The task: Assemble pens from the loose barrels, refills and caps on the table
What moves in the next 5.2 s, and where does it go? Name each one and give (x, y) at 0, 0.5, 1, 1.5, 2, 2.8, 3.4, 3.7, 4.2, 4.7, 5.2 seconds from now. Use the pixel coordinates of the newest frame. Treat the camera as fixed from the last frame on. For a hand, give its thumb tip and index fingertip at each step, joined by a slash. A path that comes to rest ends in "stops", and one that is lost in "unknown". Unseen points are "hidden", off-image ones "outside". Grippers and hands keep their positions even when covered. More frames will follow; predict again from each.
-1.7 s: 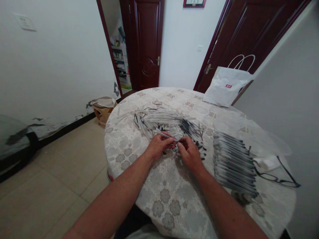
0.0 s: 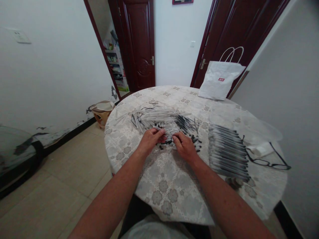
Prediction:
translucent grey pen: (162, 131) (166, 133) (167, 133) (165, 132) (163, 134) (159, 135) (179, 129) (222, 126) (222, 125) hidden hidden
left hand: (166, 131)/(165, 134) (152, 135)/(150, 135) (159, 142)/(159, 139) (153, 132)/(155, 130) (152, 133)/(155, 130) (152, 131)/(152, 129) (156, 132)/(156, 132) stops
right hand: (174, 138)/(172, 138) (178, 135)/(175, 135) (178, 135)/(175, 136) (178, 136)/(175, 136) (175, 138)/(173, 138) (168, 142)/(165, 140) (184, 140)/(182, 140) (230, 128)/(228, 128) (227, 127)/(225, 127) (194, 133)/(192, 133) (166, 133)/(168, 134)

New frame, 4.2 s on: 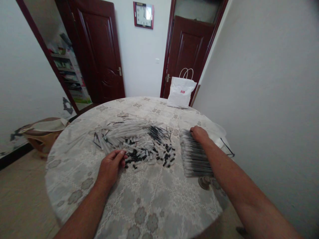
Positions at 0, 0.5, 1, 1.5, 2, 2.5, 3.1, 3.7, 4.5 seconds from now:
translucent grey pen: hidden hidden hidden (123, 152) (117, 152) (117, 154) (116, 153) (123, 157) (118, 155)
thin black pen refill: hidden hidden hidden hidden hidden (155, 141) (141, 153) hidden hidden
left hand: (126, 151)/(125, 154) (125, 152)/(126, 154) (126, 154)/(128, 153) (129, 154)/(129, 158) (123, 153)/(123, 154) (120, 152)/(119, 153) (119, 152)/(118, 153) (125, 156)/(125, 155) (123, 155)/(122, 154)
right hand: (193, 132)/(191, 133) (167, 144)/(166, 144) (140, 149)/(143, 149) (133, 157)/(135, 156) (164, 145)/(165, 146) (158, 147)/(160, 147) (149, 156)/(150, 157) (135, 158)/(134, 158) (137, 158)/(136, 156)

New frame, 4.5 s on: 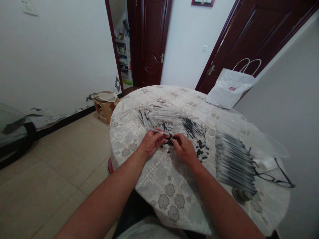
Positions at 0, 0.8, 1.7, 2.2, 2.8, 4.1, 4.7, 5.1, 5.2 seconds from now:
translucent grey pen: (159, 132) (161, 134) (162, 134) (164, 135) (164, 135) (185, 124) (175, 131) (169, 134) (172, 132)
left hand: (164, 133)/(162, 132) (168, 136)/(165, 134) (169, 137)/(167, 136) (169, 137)/(168, 137) (169, 137)/(168, 136) (171, 156)/(172, 153) (160, 131)/(160, 130) (155, 126)/(152, 126) (155, 126)/(153, 127)
right hand: (173, 140)/(172, 139) (173, 140)/(172, 138) (174, 140)/(173, 142) (175, 139)/(174, 146) (176, 140)/(174, 140) (192, 133)/(190, 131) (189, 135)/(187, 132) (185, 137)/(182, 136) (187, 136)/(185, 135)

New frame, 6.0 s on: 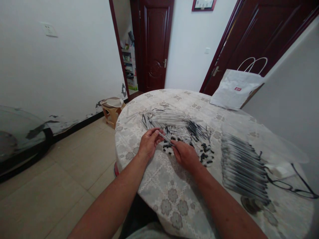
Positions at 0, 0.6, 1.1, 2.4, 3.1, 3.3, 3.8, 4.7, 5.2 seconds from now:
translucent grey pen: (165, 138) (166, 137) (205, 135) hidden hidden hidden hidden hidden hidden
translucent grey pen barrel: hidden hidden hidden hidden (178, 135) (180, 136) (167, 139) (164, 136) (162, 136)
left hand: (158, 131)/(158, 130) (161, 131)/(160, 129) (164, 133)/(163, 134) (165, 134)/(164, 138) (168, 138)/(168, 138) (169, 138)/(169, 138) (171, 140)/(171, 141) (168, 135)/(167, 138) (166, 134)/(165, 137)
right hand: (174, 148)/(170, 142) (173, 142)/(171, 143) (210, 140)/(206, 140) (182, 125)/(180, 121) (188, 136)/(189, 138) (192, 138)/(192, 139) (174, 149)/(172, 148) (198, 146)/(196, 144) (192, 146)/(193, 146)

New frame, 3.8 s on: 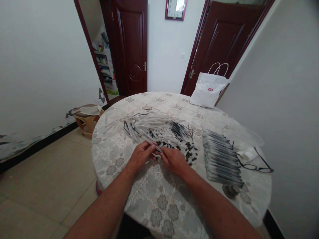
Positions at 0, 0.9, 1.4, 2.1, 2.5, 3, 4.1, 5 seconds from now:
translucent grey pen barrel: (153, 145) (149, 142) (147, 142) (149, 142) (147, 142) (148, 143) (147, 142) (146, 141)
thin black pen refill: hidden hidden hidden hidden hidden (175, 133) (164, 145) (165, 143)
left hand: (155, 145)/(157, 146) (152, 141)/(152, 144) (151, 141)/(150, 143) (152, 141)/(151, 144) (151, 141)/(151, 145) (151, 141)/(151, 145) (149, 140)/(148, 142) (148, 139)/(147, 141)
right hand: (161, 155)/(158, 153) (183, 147)/(182, 145) (178, 148)/(179, 148) (182, 135)/(185, 130) (176, 132)/(181, 129) (176, 138)/(180, 138) (174, 151)/(169, 148) (174, 150)/(170, 147)

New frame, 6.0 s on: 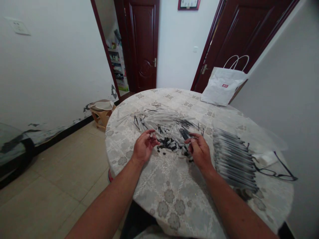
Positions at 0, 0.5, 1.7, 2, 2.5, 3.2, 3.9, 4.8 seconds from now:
translucent grey pen barrel: (154, 136) (156, 135) (166, 142) (164, 144) (154, 138) (158, 138) (162, 140) (161, 140)
left hand: (152, 135)/(153, 131) (147, 130)/(150, 131) (165, 144)/(166, 143) (167, 147)/(170, 147) (153, 132)/(154, 135) (161, 138)/(159, 137) (164, 141)/(163, 139) (167, 144)/(166, 143)
right hand: (192, 139)/(190, 135) (188, 141)/(185, 139) (177, 148)/(170, 141) (169, 155)/(168, 138) (179, 151)/(176, 151) (174, 148)/(173, 146) stops

